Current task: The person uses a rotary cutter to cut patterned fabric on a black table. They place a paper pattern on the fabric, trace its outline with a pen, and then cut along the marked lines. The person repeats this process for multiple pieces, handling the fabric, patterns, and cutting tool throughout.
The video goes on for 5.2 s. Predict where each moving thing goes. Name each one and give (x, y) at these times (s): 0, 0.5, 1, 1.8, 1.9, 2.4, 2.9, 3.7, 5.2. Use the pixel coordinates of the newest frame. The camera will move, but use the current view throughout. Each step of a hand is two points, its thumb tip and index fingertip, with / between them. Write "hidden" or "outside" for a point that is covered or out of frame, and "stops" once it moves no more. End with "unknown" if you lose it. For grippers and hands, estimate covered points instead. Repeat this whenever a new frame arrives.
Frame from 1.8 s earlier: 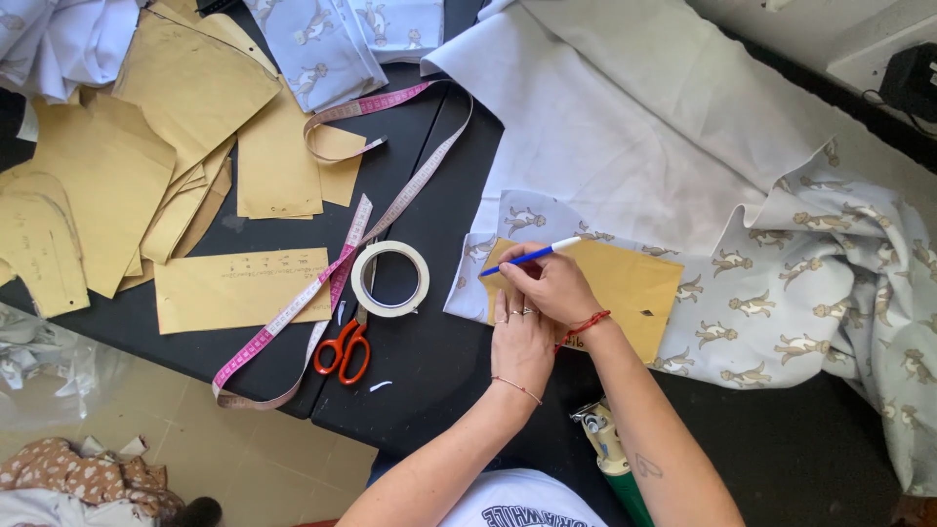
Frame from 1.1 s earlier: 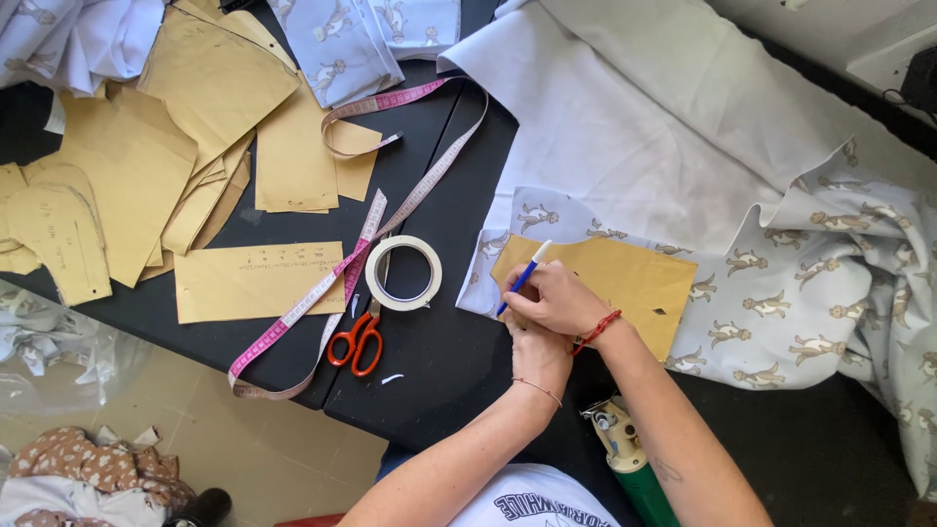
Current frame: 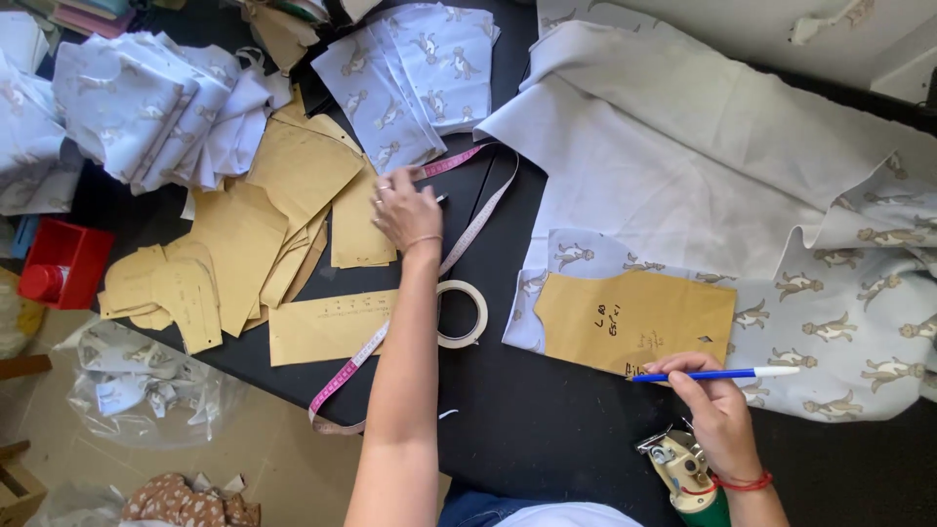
blue and white pen: (714, 375) (724, 365) (780, 358) (779, 354) (824, 398) (777, 415) (768, 424) (757, 421) (819, 481)
yellow paper pattern with black writing: (634, 322) (634, 322) (634, 322) (634, 322) (634, 322) (634, 322) (634, 322) (635, 325) (657, 326)
pink and white measuring tape: (447, 261) (475, 265) (525, 258) (537, 255) (540, 256) (555, 260) (551, 260) (551, 260) (443, 298)
left hand: (430, 193)/(418, 178) (608, 294)/(609, 294) (733, 358)/(721, 353) (719, 348)/(724, 342) (721, 347)/(733, 346) (733, 351)/(763, 358) (699, 321)/(729, 306) (726, 406)/(766, 345) (410, 260)/(424, 236)
right hand: (677, 372)/(664, 372) (712, 358)/(710, 330) (760, 355)/(773, 359) (791, 351)/(791, 353) (855, 375)/(819, 367) (794, 382)/(801, 378) (792, 393)/(789, 389) (776, 387)/(794, 399) (739, 369)/(772, 380)

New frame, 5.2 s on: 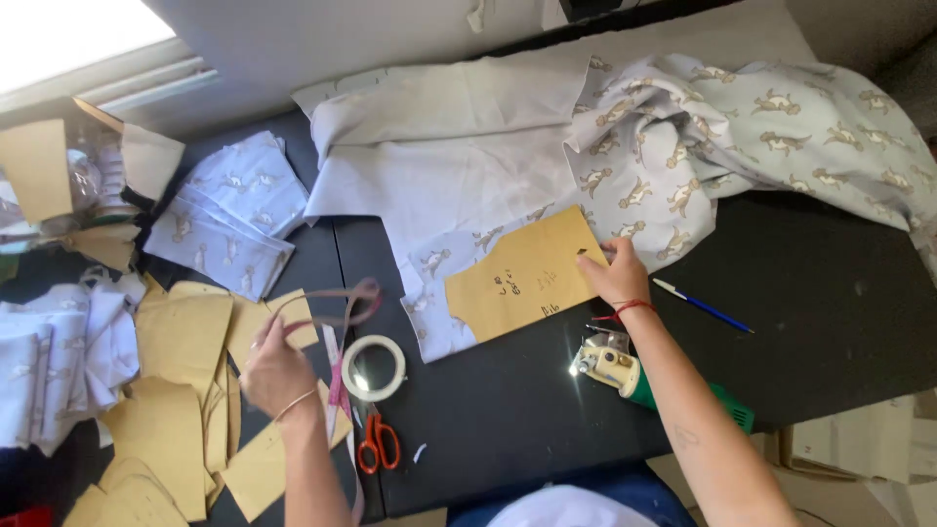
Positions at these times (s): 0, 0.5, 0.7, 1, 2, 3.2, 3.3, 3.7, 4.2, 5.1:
yellow paper pattern with black writing: (527, 274) outside outside outside hidden hidden hidden hidden hidden hidden
green electric rotary cutter: (641, 381) (641, 381) (641, 381) (641, 381) (641, 381) (666, 343) (663, 342) (655, 318) (632, 275) (636, 176)
left hand: (291, 347)/(291, 322) (655, 467)/(676, 455) outside outside outside/(677, 524) (590, 314)/(591, 282) (590, 314)/(591, 282) (587, 311)/(588, 284) (583, 310)/(583, 289) (567, 288)/(564, 298)
right hand: (578, 266)/(606, 258) outside outside outside (720, 477)/(756, 446) (625, 343)/(657, 322) (620, 339)/(654, 320) (611, 318)/(645, 304) (581, 276)/(617, 257) (645, 197)/(612, 169)

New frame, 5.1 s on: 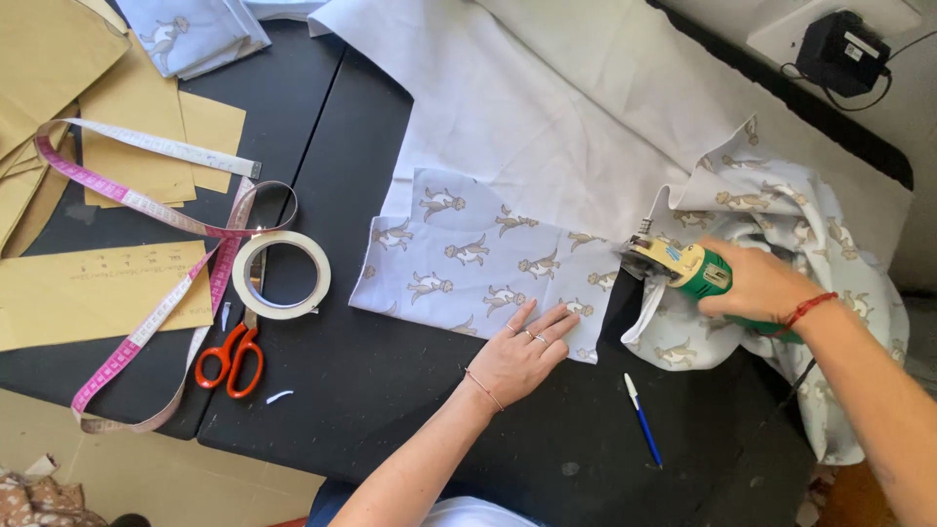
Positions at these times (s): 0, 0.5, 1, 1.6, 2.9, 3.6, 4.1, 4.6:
green electric rotary cutter: (700, 274) (662, 246) (614, 226) (614, 232) (647, 525) outside outside outside
left hand: (564, 346)/(553, 353) (562, 340)/(552, 348) (564, 339)/(554, 344) (509, 231)/(505, 189) outside/(609, 512) outside outside outside
right hand: (705, 312)/(689, 250) (670, 287)/(654, 241) (623, 265)/(609, 220) (623, 271)/(612, 216) (589, 508)/(621, 460) outside/(582, 512) outside/(654, 526) outside

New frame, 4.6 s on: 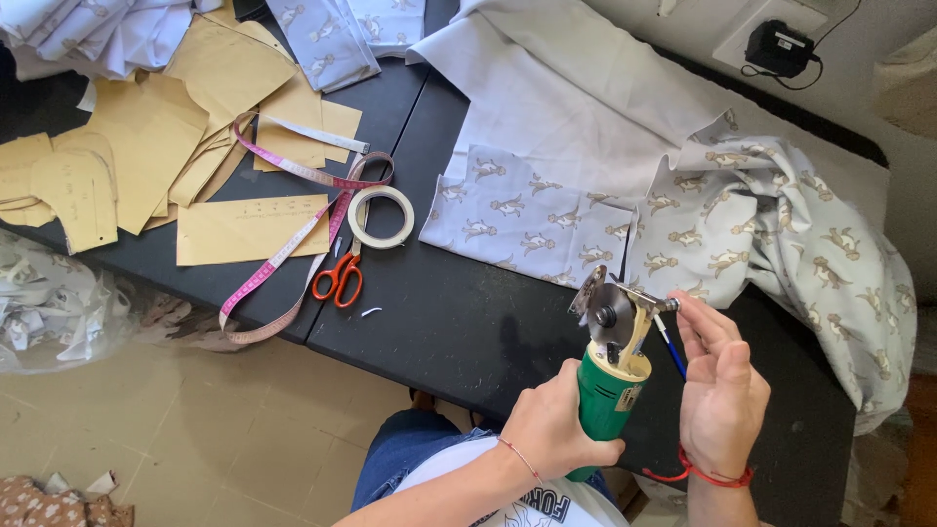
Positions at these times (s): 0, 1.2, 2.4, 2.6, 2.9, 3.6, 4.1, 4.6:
right hand: (741, 346)/(684, 310) (729, 351)/(692, 312) (743, 346)/(701, 318) (741, 345)/(700, 316) (773, 340)/(717, 321) (753, 335)/(707, 316) stops

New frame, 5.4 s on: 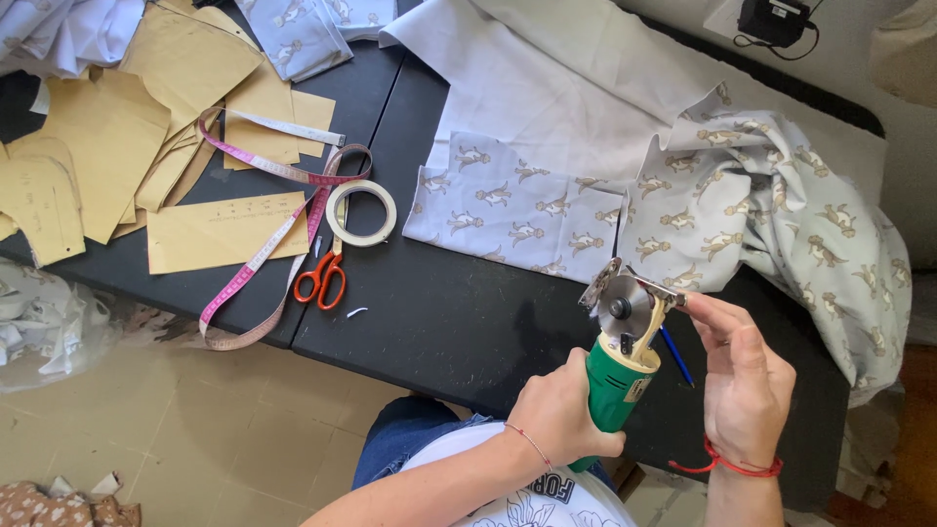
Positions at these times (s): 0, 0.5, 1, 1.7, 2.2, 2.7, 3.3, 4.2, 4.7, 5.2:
green electric rotary cutter: (621, 366) (618, 366) (618, 364) (618, 364) (563, 351) (441, 315) (444, 283) (436, 267) (416, 230) (430, 182)
large pale animal-print fabric: (640, 164) (640, 164) (640, 164) (640, 164) (640, 164) (640, 164) (640, 164) (609, 152) (593, 144) (575, 122)
left hand: (622, 440)/(584, 384) (621, 439)/(581, 385) (619, 438)/(580, 384) (618, 437)/(580, 384) (545, 417)/(528, 348) (405, 262)/(411, 221) (395, 246)/(408, 228) (389, 204)/(387, 207) (385, 207)/(383, 203) (377, 185)/(373, 185)
right hand: (746, 331)/(697, 307) (746, 330)/(698, 308) (740, 328)/(693, 304) (735, 332)/(695, 303) (540, 371)/(537, 346) (420, 312)/(437, 316) (420, 272)/(442, 282) (406, 257)/(439, 268) (388, 206)/(420, 235) (394, 172)/(426, 197)

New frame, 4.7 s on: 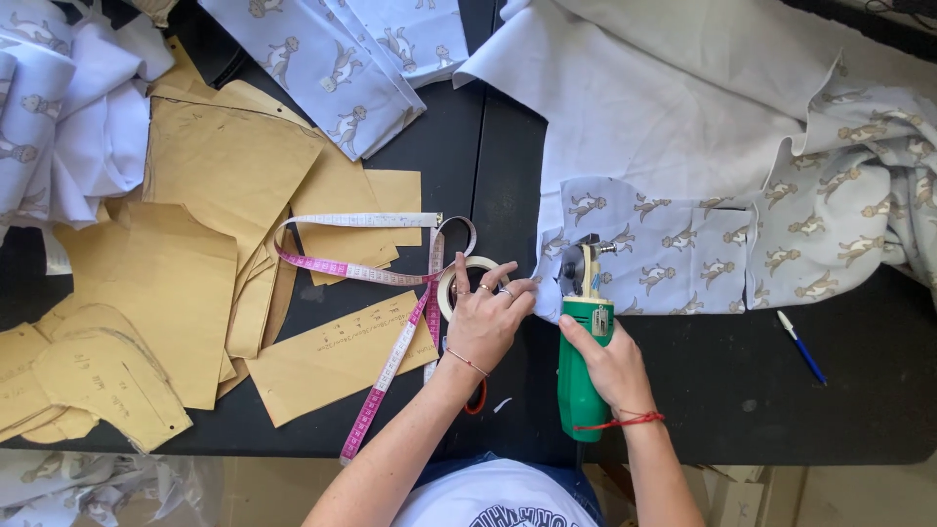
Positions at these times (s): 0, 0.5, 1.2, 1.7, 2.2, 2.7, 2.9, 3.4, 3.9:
green electric rotary cutter: (586, 334) (596, 279) (880, 330) (820, 206) (788, 193) (750, 189) (738, 188) (722, 177) (693, 204)
large pale animal-print fabric: (732, 168) (736, 164) (770, 129) stops
left hand: (532, 304)/(529, 301) (522, 284)/(518, 286) (734, 364)/(736, 313) (738, 333)/(739, 319) (736, 329)/(738, 312) (731, 332)/(732, 312) stops
right hand: (556, 319)/(576, 326) (561, 284)/(578, 286) (861, 350)/(853, 302) (845, 241)/(818, 211) (813, 222)/(786, 196) (773, 217)/(743, 192) (764, 214)/(730, 190) (748, 198)/(725, 171) (714, 234)/(685, 203)

